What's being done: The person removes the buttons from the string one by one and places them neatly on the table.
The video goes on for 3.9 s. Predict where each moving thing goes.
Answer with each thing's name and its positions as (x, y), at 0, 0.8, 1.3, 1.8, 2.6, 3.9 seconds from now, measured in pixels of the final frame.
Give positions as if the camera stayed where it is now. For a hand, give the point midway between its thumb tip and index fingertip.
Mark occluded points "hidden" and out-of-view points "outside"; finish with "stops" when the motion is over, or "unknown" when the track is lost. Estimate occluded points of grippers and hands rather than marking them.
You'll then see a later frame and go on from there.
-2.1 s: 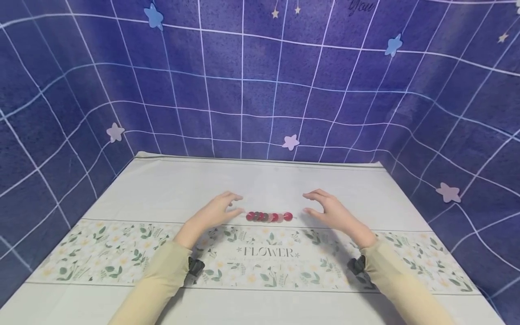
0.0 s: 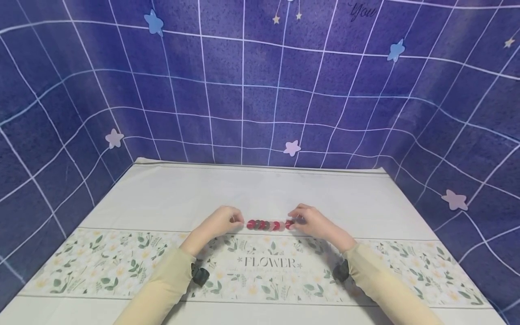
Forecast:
red button: (289, 224) (290, 225) (289, 225) (290, 224) (293, 225) (302, 223)
right hand: (284, 221) (283, 227) (282, 227) (284, 226) (287, 227) (293, 226)

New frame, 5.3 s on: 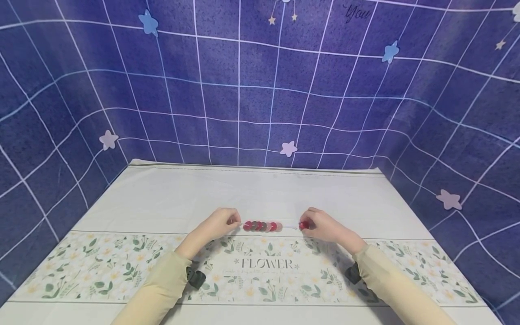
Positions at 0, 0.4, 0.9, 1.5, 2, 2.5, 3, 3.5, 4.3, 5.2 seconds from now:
right hand: (297, 227) (296, 229) (296, 229) (296, 229) (295, 223) (290, 222) (285, 222) (279, 222) (271, 227) (269, 230)

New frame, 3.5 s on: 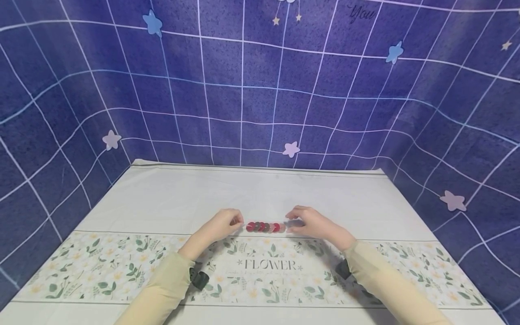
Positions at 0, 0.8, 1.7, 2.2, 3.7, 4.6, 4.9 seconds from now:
right hand: (282, 223) (274, 228) (272, 231) (271, 230) (276, 227) (282, 226) (284, 226)

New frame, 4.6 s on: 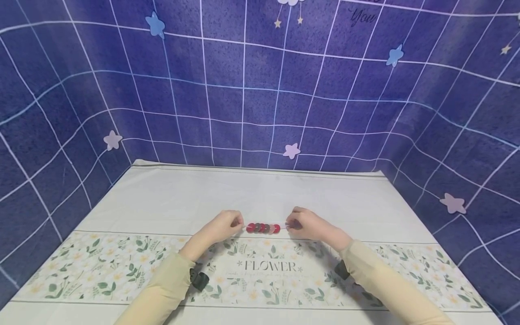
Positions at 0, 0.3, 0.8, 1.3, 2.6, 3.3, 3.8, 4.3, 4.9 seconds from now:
pale pink button: (288, 226) (290, 226) (293, 226) (295, 226) (301, 225) (306, 225) (310, 225) (314, 226) (317, 228)
right hand: (282, 227) (284, 228) (286, 228) (288, 228) (294, 225) (300, 225) (304, 225) (308, 226) (310, 228)

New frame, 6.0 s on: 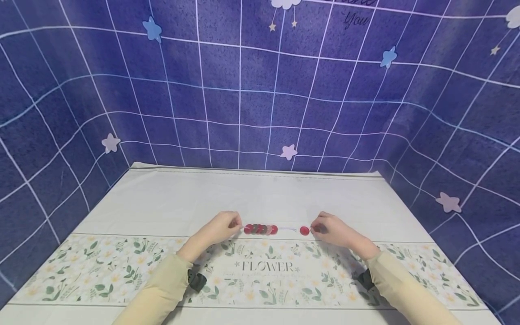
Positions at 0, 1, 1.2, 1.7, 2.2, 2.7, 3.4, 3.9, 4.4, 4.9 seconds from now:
right hand: (306, 231) (306, 230) (307, 229) (307, 225) (298, 223) (291, 223) (279, 225) (273, 225) (267, 227) (264, 233)

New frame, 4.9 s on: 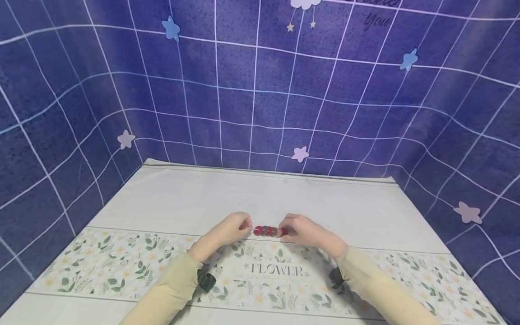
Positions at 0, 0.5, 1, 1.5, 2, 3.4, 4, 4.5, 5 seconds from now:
red button: (284, 231) (285, 231) (285, 232) (285, 231) (285, 231) (291, 230) (294, 230) (298, 231) (301, 231)
right hand: (274, 235) (274, 234) (274, 235) (274, 234) (275, 235) (283, 232) (286, 233) (289, 233) (293, 232)

